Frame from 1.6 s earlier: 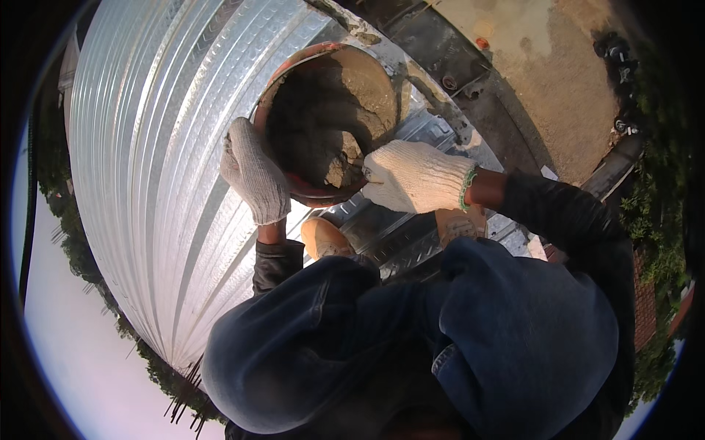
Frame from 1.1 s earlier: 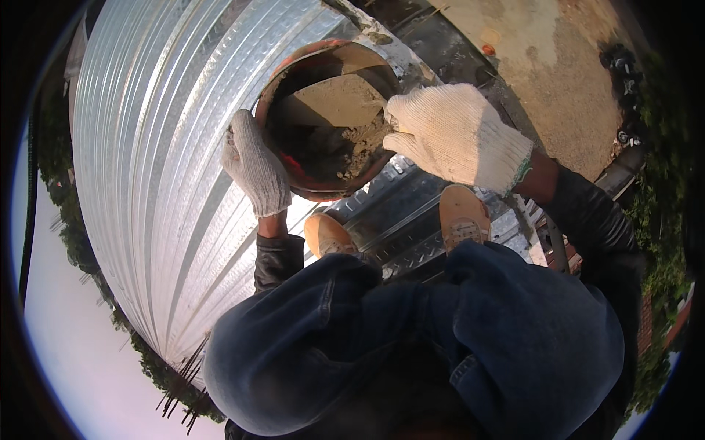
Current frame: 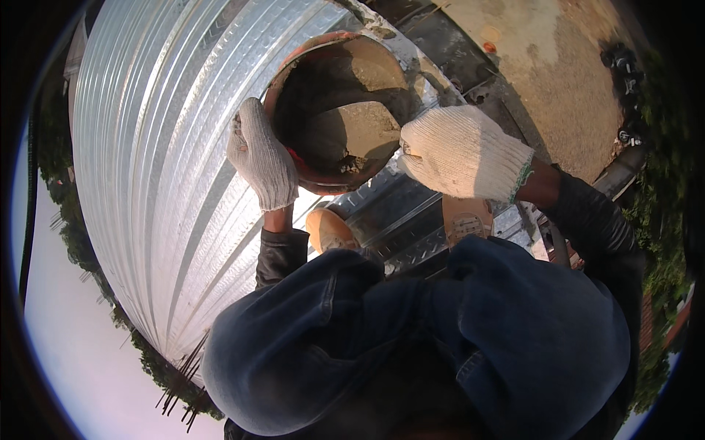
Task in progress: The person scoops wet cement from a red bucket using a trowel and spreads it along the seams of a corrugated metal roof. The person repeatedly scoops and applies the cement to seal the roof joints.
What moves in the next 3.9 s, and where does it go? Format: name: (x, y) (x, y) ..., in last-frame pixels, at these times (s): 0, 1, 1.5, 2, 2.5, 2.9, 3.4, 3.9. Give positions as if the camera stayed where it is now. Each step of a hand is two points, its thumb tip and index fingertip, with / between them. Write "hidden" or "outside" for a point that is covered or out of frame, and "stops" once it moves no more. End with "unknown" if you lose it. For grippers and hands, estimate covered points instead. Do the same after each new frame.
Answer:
red bucket of cement: (336, 113) (318, 117) (276, 134) (277, 143) (266, 141) (263, 143) (266, 147) (263, 149)
trowel with wooden handle: (358, 131) (338, 149) (396, 63) (340, 2) (352, 18) (387, 31) outside (376, 19)
left hand: (249, 108)/(263, 104) (222, 121)/(244, 123) (210, 148)/(226, 144) (211, 151)/(224, 146) (206, 147)/(222, 146) stops
right hand: (413, 161)/(417, 147) (384, 182)/(401, 171) (426, 109)/(436, 116) (348, 50)/(354, 44) (355, 77)/(356, 69) (403, 92)/(407, 74) (334, 35)/(336, 32) (404, 70)/(406, 58)

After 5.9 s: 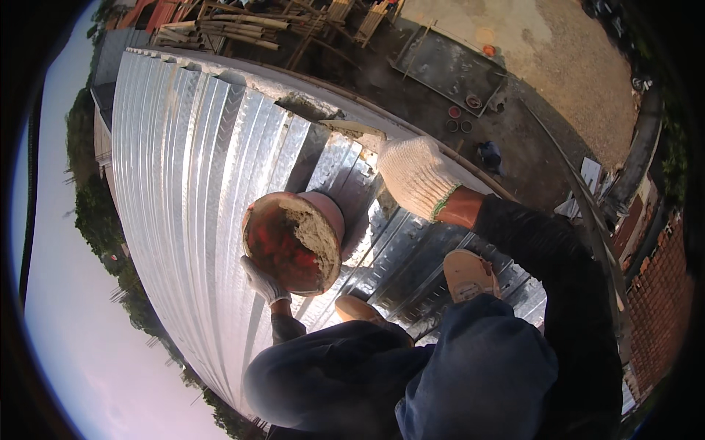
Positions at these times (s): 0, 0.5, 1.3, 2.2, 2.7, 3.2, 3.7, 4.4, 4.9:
trowel with wooden handle: (357, 133) (385, 134) (340, 115) (358, 130) (367, 124) (374, 124) (348, 123) (343, 108) (366, 123)
right hand: (400, 176)/(397, 160) (407, 172)/(423, 171) (360, 151)/(374, 153) (403, 172)/(399, 154) (423, 142)/(416, 128) (392, 174)/(405, 169) (371, 164)/(385, 160) (371, 147)/(386, 141) (414, 141)/(414, 134)

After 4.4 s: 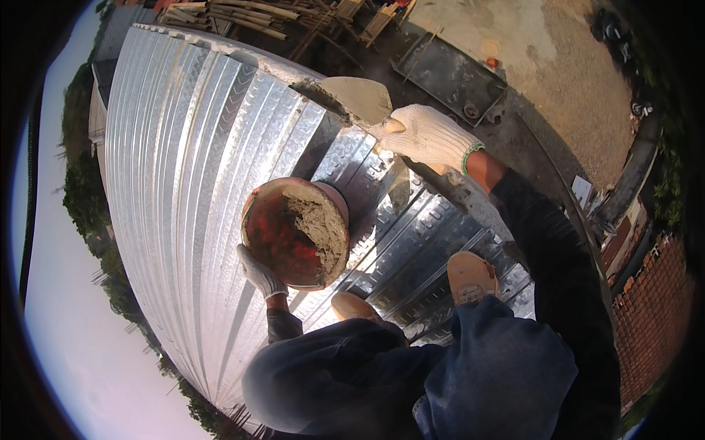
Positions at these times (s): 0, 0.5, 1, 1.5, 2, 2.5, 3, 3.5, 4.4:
red bucket of cement: (295, 233) (295, 232) (295, 233) (294, 233) (294, 237) (286, 235) (301, 222) (333, 209) (323, 223)
trowel with wooden handle: (361, 100) (383, 118) (403, 107) (362, 111) (318, 99) (380, 132) (394, 196) (364, 170) (326, 224)
left hand: (238, 247)/(250, 237) (239, 246)/(252, 235) (239, 247)/(251, 237) (238, 248)/(250, 238) (237, 250)/(249, 239) (234, 249)/(244, 239) (236, 235)/(247, 228) (254, 209)/(270, 206) (258, 217)/(272, 212)
right hand: (387, 143)/(401, 139) (429, 141)/(430, 134) (420, 157)/(431, 152) (372, 149)/(384, 163) (340, 137)/(344, 133) (416, 186)/(413, 171) (438, 260)/(439, 238) (392, 216)/(398, 203) (392, 254)/(377, 234)

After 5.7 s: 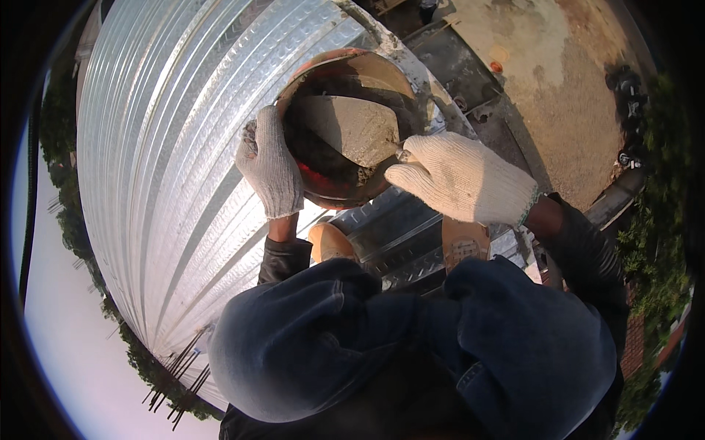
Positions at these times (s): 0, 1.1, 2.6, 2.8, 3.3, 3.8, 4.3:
red bucket of cement: (345, 129) (324, 129) (277, 155) (281, 157) (278, 160) (274, 160) (266, 153)
trowel with wooden handle: (355, 130) (365, 159) (386, 3) (367, 7) (384, 19) (434, 43) (486, 122)
left hand: (269, 111)/(282, 109) (238, 123)/(250, 121) (216, 156)/(227, 151) (216, 157)/(227, 152) (215, 159)/(226, 154) (214, 160)/(224, 156) (210, 155)/(216, 151)
right hand: (407, 181)/(421, 171) (425, 204)/(439, 192) (399, 57)/(408, 44) (386, 51)/(390, 44) (420, 58)/(425, 53) (460, 103)/(468, 91) (503, 185)/(508, 176)

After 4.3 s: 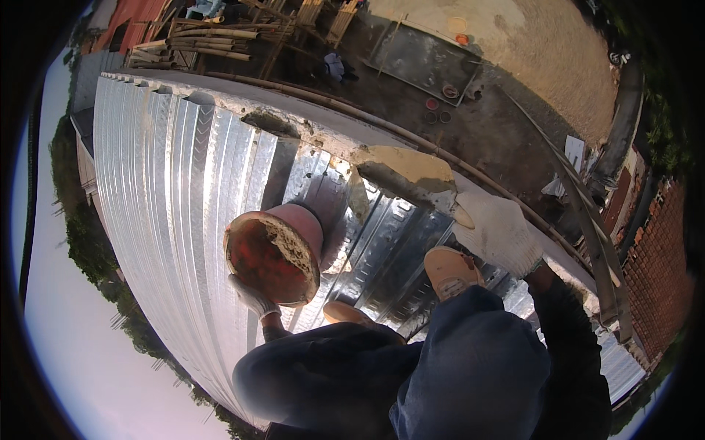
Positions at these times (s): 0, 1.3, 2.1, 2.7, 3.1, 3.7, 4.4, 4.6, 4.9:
red bucket of cement: (274, 255) (300, 233) (306, 231) (302, 229) (298, 233) stops
trowel with wooden handle: (419, 169) (366, 242) (340, 255) (413, 178) (403, 193) (434, 198) (416, 187) (424, 186) (424, 163)
left hand: (231, 276)/(237, 267) (230, 238)/(246, 240) (234, 235)/(248, 234) (227, 241)/(236, 234) (228, 237)/(239, 234) (225, 242)/(236, 237) stops
right hand: (459, 224)/(464, 210) (420, 282)/(424, 262) (397, 291)/(406, 272) (445, 236)/(445, 215) (452, 254)/(447, 225) (477, 257)/(481, 246) (471, 232)/(470, 219) (472, 230)/(473, 216) (463, 231)/(466, 209)

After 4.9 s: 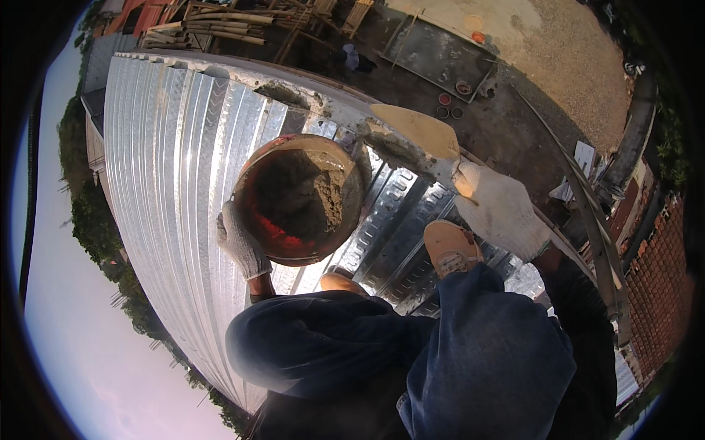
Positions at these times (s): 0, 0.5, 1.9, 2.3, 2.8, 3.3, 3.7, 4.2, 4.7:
trowel with wooden handle: (424, 132) (413, 163) (444, 164) (428, 158) (442, 164) (397, 159) (416, 171) (420, 156) (466, 201)
right hand: (461, 200)/(464, 179) (459, 211)/(458, 199) (485, 226)/(486, 216) (482, 204)/(482, 190) (499, 214)/(501, 200) (428, 213)/(432, 195) (459, 233)/(459, 212) (458, 202)/(457, 188) (487, 242)/(492, 234)

